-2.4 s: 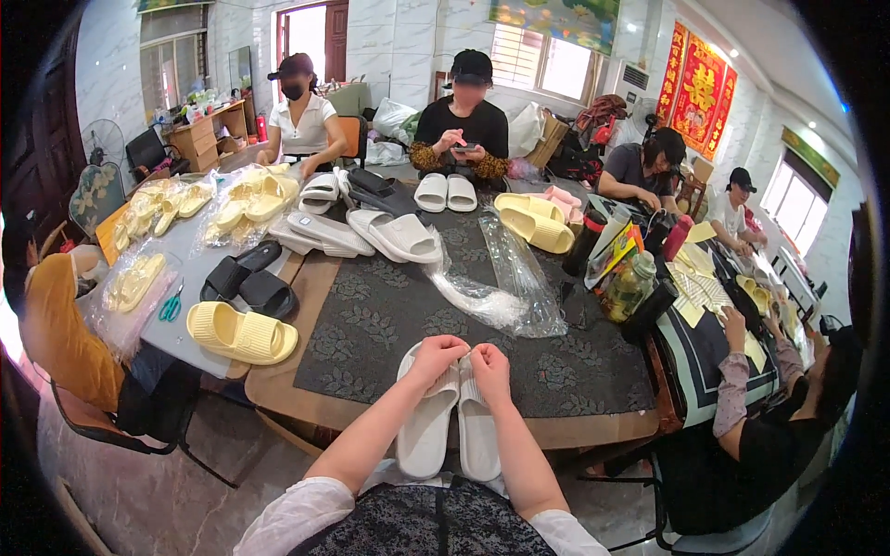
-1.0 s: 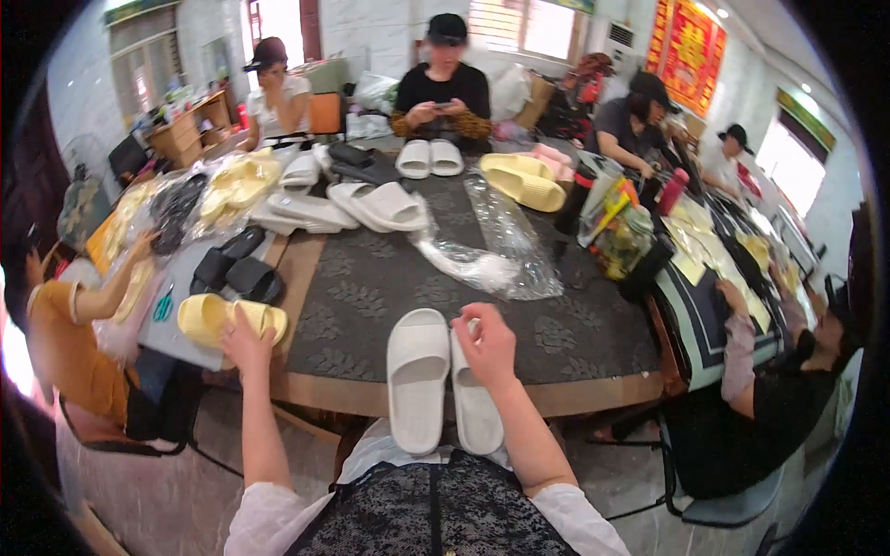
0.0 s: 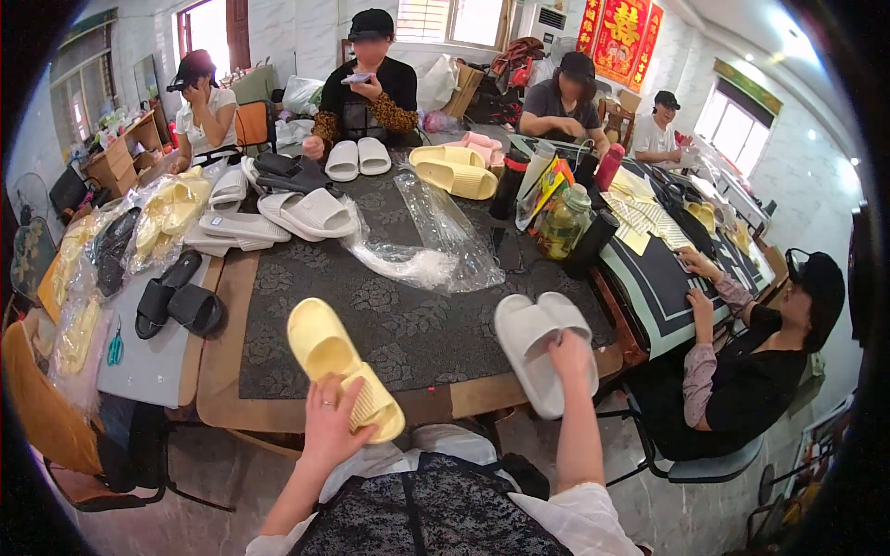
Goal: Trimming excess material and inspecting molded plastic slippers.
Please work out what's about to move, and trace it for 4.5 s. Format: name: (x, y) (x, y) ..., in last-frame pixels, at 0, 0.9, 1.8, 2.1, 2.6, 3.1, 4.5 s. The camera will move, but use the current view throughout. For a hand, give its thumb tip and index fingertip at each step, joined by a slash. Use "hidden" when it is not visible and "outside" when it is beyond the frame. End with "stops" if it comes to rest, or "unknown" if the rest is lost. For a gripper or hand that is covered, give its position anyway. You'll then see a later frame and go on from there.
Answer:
pair of light grey slippers: (545, 350) (662, 263) stops
yellow ribbed slipper: (321, 343) (347, 342) (365, 388) (379, 382) (379, 382) (379, 381) (373, 375)
yellow ribbed slipper: (370, 403) (388, 390) (432, 375) (423, 375) stops
left hand: (371, 426)/(355, 381) (371, 343)/(353, 316) (362, 369)/(368, 333) (384, 356)/(389, 332) (382, 356)/(385, 334) (382, 354)/(386, 333) (400, 390)/(403, 378)
right hand: (548, 343)/(559, 340) (367, 420)/(369, 392) (449, 356)/(441, 346) (460, 314)/(459, 307) (448, 279)/(452, 276) (451, 283)/(451, 276) (407, 393)/(403, 373)

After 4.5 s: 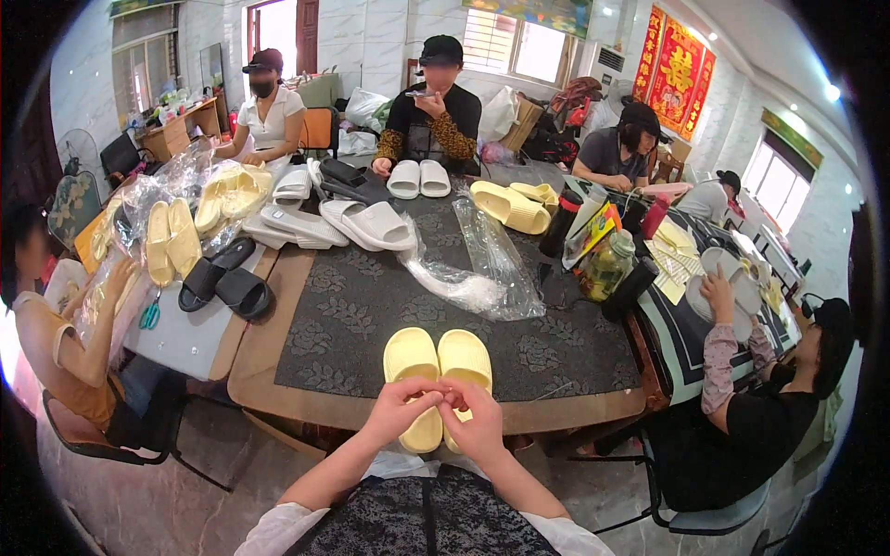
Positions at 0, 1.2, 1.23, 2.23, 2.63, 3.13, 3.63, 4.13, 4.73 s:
yellow ribbed slipper: (466, 378) (466, 378) (466, 378) (466, 378) (466, 378) (463, 387) (463, 394) (463, 392) (459, 401)
left hand: (437, 399)/(441, 389) (389, 347)/(404, 338) (390, 347)/(404, 339) (384, 341)/(380, 341) (389, 329)/(388, 331) (452, 334)/(449, 333) (458, 350)/(454, 349) (454, 347)/(451, 346) (437, 325)/(439, 326)
right hand: (444, 403)/(445, 383) (417, 385)/(425, 386) (417, 385)/(425, 385) (547, 409)/(546, 411) (530, 378)/(523, 379) (447, 373)/(443, 380) (455, 378)/(449, 383) (453, 382)/(448, 381) (454, 345)/(460, 339)

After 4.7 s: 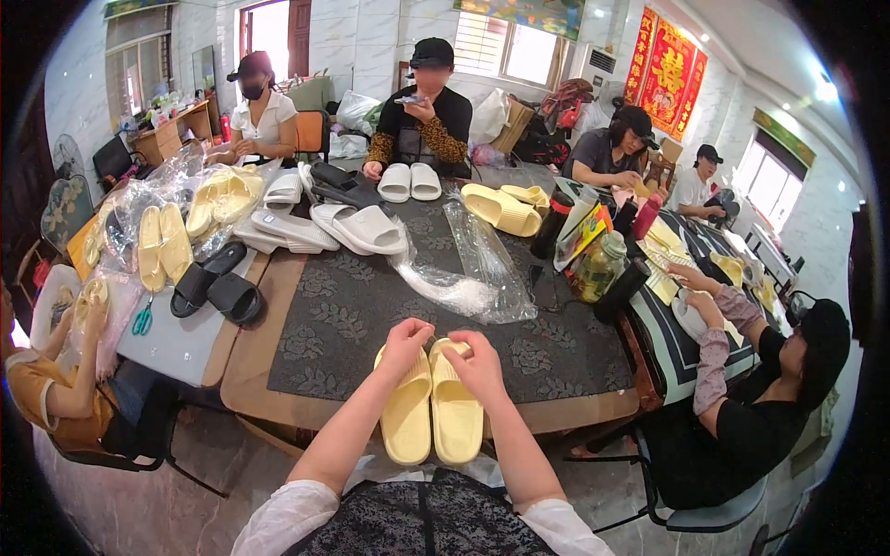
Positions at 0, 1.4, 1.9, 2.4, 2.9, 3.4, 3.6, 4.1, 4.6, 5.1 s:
left hand: (430, 329)/(431, 330) (428, 330)/(433, 328) (429, 332)/(432, 332) (432, 339)/(434, 339) (433, 336)/(434, 336) (432, 335)/(433, 334) (430, 333)/(431, 332) (432, 335)/(433, 334) (389, 321)/(384, 304) (207, 364)/(191, 318)
right hand: (446, 349)/(452, 342) (435, 339)/(437, 339) (437, 340)/(438, 340) (439, 340)/(440, 342) (439, 340)/(440, 341) (440, 340)/(440, 339) (439, 339)/(440, 338) (440, 340)/(441, 338) (449, 335)/(450, 333) (467, 338)/(471, 334)

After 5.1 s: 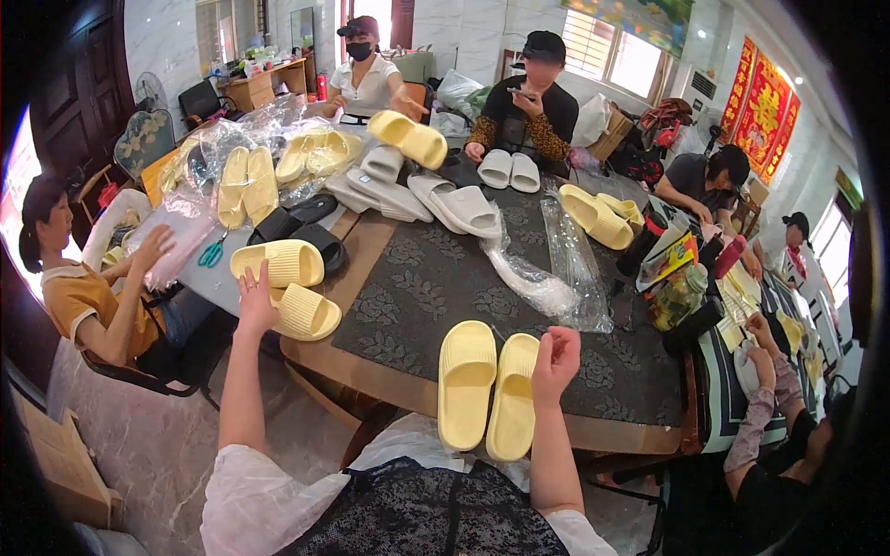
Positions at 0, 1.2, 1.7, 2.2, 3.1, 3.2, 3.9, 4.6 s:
yellow ribbed slipper: (466, 385) (618, 398) (636, 396) stops
yellow ribbed slipper: (513, 396) (656, 395) (672, 398) stops
yellow ribbed slipper: (278, 264) (469, 380) (472, 378) (466, 391) stops
yellow ribbed slipper with size sticker: (299, 313) (519, 406) (518, 406) (513, 407) stops
left hand: (272, 307)/(266, 259) (489, 376)/(484, 352) (470, 371)/(476, 353) (503, 347)/(505, 338) (512, 316)/(512, 310) (512, 317)/(512, 311) (515, 325)/(515, 323) (512, 325)/(511, 324)
right hand: (546, 337)/(551, 334) (636, 400)/(647, 397) (541, 400)/(560, 375) (524, 403)/(535, 374) (520, 329)/(520, 329) (520, 329)/(520, 329) unknown

